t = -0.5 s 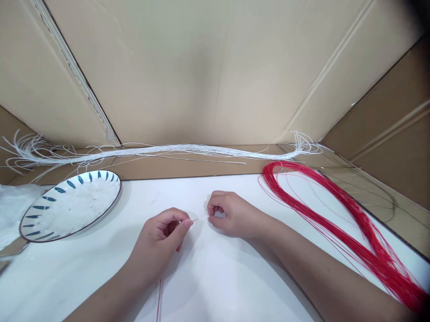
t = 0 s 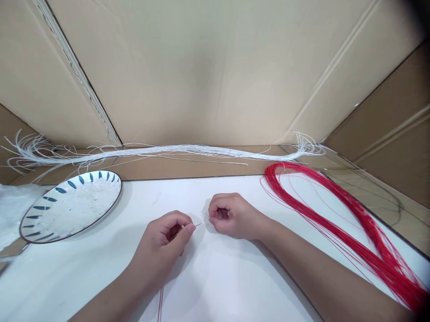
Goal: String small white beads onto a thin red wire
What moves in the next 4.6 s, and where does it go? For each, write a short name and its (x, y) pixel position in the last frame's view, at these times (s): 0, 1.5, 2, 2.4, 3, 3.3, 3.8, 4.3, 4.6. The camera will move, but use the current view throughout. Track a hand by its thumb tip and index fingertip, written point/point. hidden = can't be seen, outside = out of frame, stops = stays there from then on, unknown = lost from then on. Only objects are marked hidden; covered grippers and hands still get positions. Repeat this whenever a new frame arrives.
small white bead: (209, 219) (197, 220) (197, 219) (196, 220) (195, 222) stops
right hand: (214, 222)/(214, 223) (197, 216)/(195, 219) (197, 217)/(196, 217) (197, 219)/(197, 219) (196, 223)/(198, 221) stops

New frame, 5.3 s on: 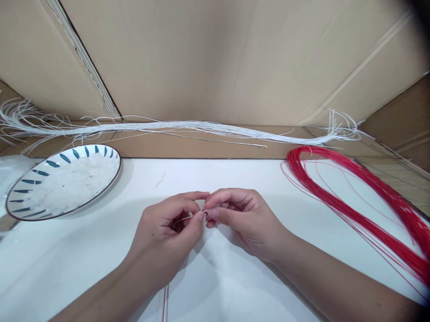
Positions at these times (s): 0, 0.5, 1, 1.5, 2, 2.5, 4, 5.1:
thin red wire: (165, 293) (166, 293) (167, 293) (178, 256) (174, 283) (168, 286) (163, 293) (162, 292)
small white bead: hidden hidden hidden hidden hidden hidden (220, 200) (213, 209)
left hand: (204, 212)/(209, 224) (201, 211)/(198, 234) (204, 208)/(198, 230) (192, 225)/(205, 205) (212, 207)/(208, 221) (210, 206)/(209, 221) (205, 204)/(205, 215) (203, 205)/(201, 221)
right hand: (206, 213)/(207, 210) (207, 211)/(211, 205) (206, 216)/(212, 229) (210, 207)/(213, 216) (207, 209)/(211, 219) (206, 207)/(209, 219) (226, 199)/(225, 202) (213, 210)/(217, 203)

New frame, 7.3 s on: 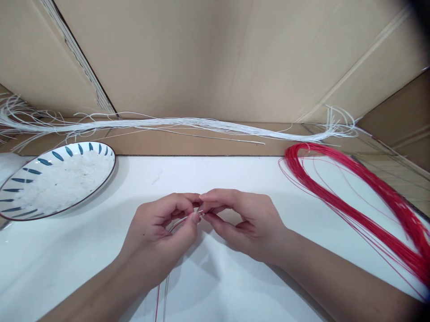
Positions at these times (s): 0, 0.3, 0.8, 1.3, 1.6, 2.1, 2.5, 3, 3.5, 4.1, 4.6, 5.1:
thin red wire: (159, 291) (160, 289) (164, 287) (164, 289) (163, 288) (162, 289) (163, 288) (170, 278) (189, 260) (201, 257) (189, 263) (186, 265)
small white bead: (201, 212) (205, 211) (207, 207) (207, 208) (206, 209) (206, 208) (205, 211) (205, 208) (197, 222) hidden hidden hidden
left hand: (199, 212)/(201, 224) (202, 211)/(206, 224) (205, 211)/(207, 220) (205, 211)/(207, 221) (203, 211)/(206, 221) (203, 212)/(207, 223) (207, 212)/(209, 224) (208, 208)/(204, 218) (201, 212)/(206, 205) (210, 227)/(203, 232) (211, 209)/(210, 215) (210, 207)/(209, 211)
right hand: (210, 218)/(196, 205) (207, 216)/(206, 189) (207, 209)/(211, 182) (208, 210)/(212, 184) (207, 211)/(211, 185) (207, 211)/(212, 185) (206, 216)/(206, 190) (207, 205)/(210, 212) (213, 197)/(216, 208) (213, 192)/(216, 201) (207, 203)/(211, 212) (206, 206)/(211, 214)

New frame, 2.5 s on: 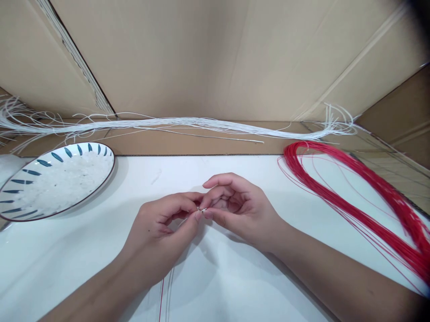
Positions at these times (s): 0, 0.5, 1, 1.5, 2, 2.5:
thin red wire: (163, 286) (169, 276) (189, 259) (200, 255) (189, 262) (186, 263)
small white bead: (204, 210) (204, 207) (196, 221) hidden hidden hidden
left hand: (206, 210)/(208, 223) (207, 206)/(203, 217) (200, 211)/(205, 204) (209, 225)/(202, 231) (210, 208)/(209, 214) (209, 206)/(208, 210)
right hand: (205, 214)/(205, 189) (206, 204)/(209, 211) (211, 196)/(215, 207) (211, 191)/(215, 200) (206, 202)/(210, 211) (205, 205)/(211, 213)

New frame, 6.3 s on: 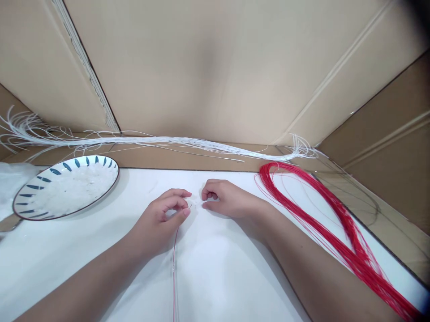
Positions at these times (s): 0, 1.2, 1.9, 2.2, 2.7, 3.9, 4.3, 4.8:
thin red wire: (174, 259) (169, 250) (173, 248) (172, 249) (173, 248) (176, 255) stops
small white bead: (202, 204) (191, 206) (190, 204) (188, 206) stops
left hand: (190, 206)/(187, 217) (189, 218)/(184, 225) (189, 211)/(183, 222) (190, 211)/(185, 223) (190, 211)/(185, 224) (186, 211)/(189, 220) stops
right hand: (206, 205)/(204, 204) (191, 206)/(190, 205) (191, 203)/(191, 204) (190, 206)/(191, 207) (189, 207)/(190, 208) (188, 207)/(190, 205) (189, 207)/(194, 202) (188, 209)/(191, 204)

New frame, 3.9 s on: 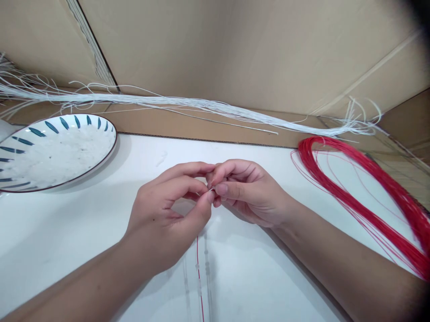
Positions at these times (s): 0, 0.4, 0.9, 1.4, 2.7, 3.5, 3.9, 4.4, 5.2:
thin red wire: (198, 255) (196, 254) (198, 255) (204, 254) (209, 248) (227, 236) (209, 247) (198, 245) (188, 245)
left hand: (208, 193)/(213, 205) (210, 195)/(216, 205) (209, 195)/(214, 205) (218, 193)/(219, 202) (221, 185)/(215, 210) (225, 231)/(228, 203) (222, 182)/(218, 193) (214, 182)/(211, 198) (210, 190)/(204, 206)
right hand: (216, 189)/(217, 185) (216, 188)/(223, 181) (214, 191)/(218, 184) (215, 190)/(217, 181) (213, 187)/(218, 189) (231, 161)/(232, 166) (212, 179)/(216, 185) (209, 179)/(214, 184) (231, 183)/(221, 181)

